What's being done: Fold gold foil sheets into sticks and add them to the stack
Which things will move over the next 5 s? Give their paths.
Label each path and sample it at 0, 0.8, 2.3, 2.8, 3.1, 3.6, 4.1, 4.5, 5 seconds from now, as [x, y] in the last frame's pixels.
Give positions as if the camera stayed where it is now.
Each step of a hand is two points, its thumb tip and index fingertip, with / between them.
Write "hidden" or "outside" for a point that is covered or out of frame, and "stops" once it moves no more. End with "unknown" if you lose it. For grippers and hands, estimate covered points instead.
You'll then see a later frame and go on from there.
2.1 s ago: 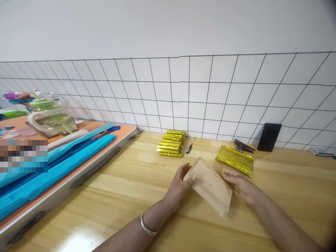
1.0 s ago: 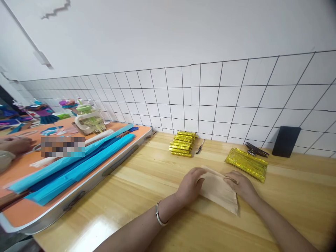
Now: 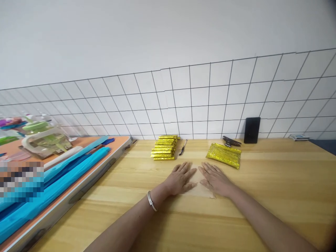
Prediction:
gold foil sheet with tan paper backing: [197, 183] [197, 183] [193, 172] [193, 176] [193, 180] [190, 181] [190, 175] stops
left hand: [194, 187]/[197, 170] [191, 193]/[196, 182] [180, 183]/[190, 176] [182, 176]/[185, 180] [180, 178]/[178, 181] [180, 180]/[177, 177] [180, 175]/[178, 173] [180, 171]/[184, 172] [179, 171]/[183, 176]
right hand: [202, 182]/[200, 168] [211, 170]/[210, 159] [217, 174]/[207, 165] [205, 179]/[208, 184] [206, 179]/[211, 183] [206, 180]/[207, 176] [203, 176]/[203, 169] [204, 173]/[204, 176] [204, 172]/[207, 179]

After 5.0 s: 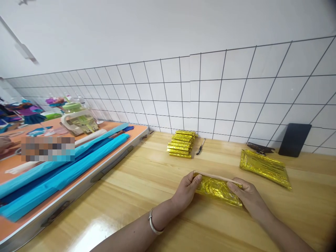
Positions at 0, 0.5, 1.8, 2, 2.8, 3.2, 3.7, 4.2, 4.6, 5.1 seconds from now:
left hand: [201, 176]/[203, 182] [198, 174]/[197, 183] [196, 182]/[198, 176] [196, 182]/[198, 177] [201, 185]/[206, 177] [222, 220]/[224, 194] [224, 224]/[226, 197] [211, 227]/[218, 198] [207, 227]/[215, 196] [193, 218]/[204, 198]
right hand: [230, 184]/[231, 192] [231, 183]/[233, 192] [227, 185]/[229, 192] [227, 185]/[229, 192] [227, 185]/[228, 189] [228, 183]/[228, 185] [227, 185]/[224, 181] [218, 210]/[216, 185] [212, 222]/[211, 190] [228, 231]/[222, 199]

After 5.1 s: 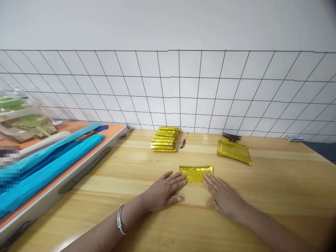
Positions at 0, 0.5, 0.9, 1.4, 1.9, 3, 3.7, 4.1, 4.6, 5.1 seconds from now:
gold foil sheet with tan paper backing: [196, 174] [198, 175] [194, 174] [198, 173] [197, 173] [198, 170] [196, 171] [200, 182] [198, 178] [197, 175]
left hand: [181, 200]/[189, 182] [192, 179]/[189, 180] [191, 183]/[196, 169] [194, 180]/[199, 173] [193, 184]/[194, 183] [188, 165]/[188, 167] [186, 179]/[190, 178] [183, 187]/[184, 189] [183, 179]/[183, 179] [183, 177]/[182, 177]
right hand: [209, 202]/[203, 180] [206, 185]/[204, 174] [196, 189]/[195, 170] [201, 185]/[200, 167] [201, 183]/[199, 169] [219, 174]/[207, 162] [213, 176]/[208, 178] [215, 187]/[212, 189] [212, 179]/[214, 184] [212, 177]/[215, 181]

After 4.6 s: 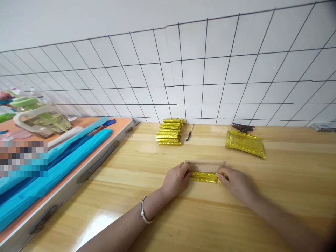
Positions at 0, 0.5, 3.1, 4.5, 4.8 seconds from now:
left hand: [189, 173]/[189, 173] [189, 171]/[188, 171] [208, 205]/[212, 181] stops
right hand: [220, 174]/[222, 179] [220, 172]/[223, 176] [278, 149]/[272, 130] [235, 216]/[225, 195] [212, 206]/[208, 181]

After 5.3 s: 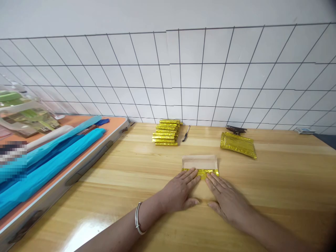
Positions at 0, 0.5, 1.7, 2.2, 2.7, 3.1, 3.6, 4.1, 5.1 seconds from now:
gold foil sheet with tan paper backing: [201, 168] [200, 167] [199, 166] [201, 171] [201, 173] [202, 175] [202, 175] [198, 172] [196, 174]
left hand: [199, 205]/[202, 177] [190, 198]/[193, 177] [196, 183]/[197, 183] [188, 176]/[184, 158] [188, 177]/[186, 166] [190, 176]/[192, 172] [190, 178]/[193, 177] [194, 184]/[191, 185] [195, 194]/[197, 172]
right hand: [211, 202]/[206, 180] [216, 195]/[211, 177] [210, 163]/[211, 151] [214, 170]/[215, 159] [214, 167]/[214, 167] [220, 170]/[212, 170] [220, 170]/[212, 171] [211, 189]/[203, 179] [201, 186]/[199, 168]

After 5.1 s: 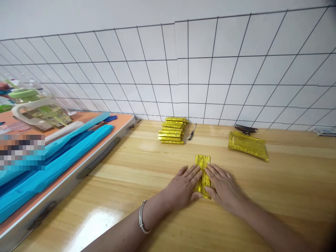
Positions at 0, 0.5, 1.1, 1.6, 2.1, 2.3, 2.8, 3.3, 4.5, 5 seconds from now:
left hand: [202, 196]/[204, 173] [198, 190]/[203, 173] [194, 189]/[201, 172] [199, 187]/[203, 172] [199, 186]/[204, 171] [199, 186]/[205, 172] [199, 188]/[204, 172] [200, 191]/[206, 174] [202, 191]/[207, 179] [203, 194]/[207, 177]
right hand: [208, 188]/[205, 169] [208, 190]/[204, 171] [209, 191]/[205, 172] [210, 191]/[205, 172] [209, 192]/[205, 173] [210, 192]/[205, 173] [210, 192]/[205, 172] [210, 192]/[205, 173] [209, 169]/[207, 157] [203, 168]/[198, 158]

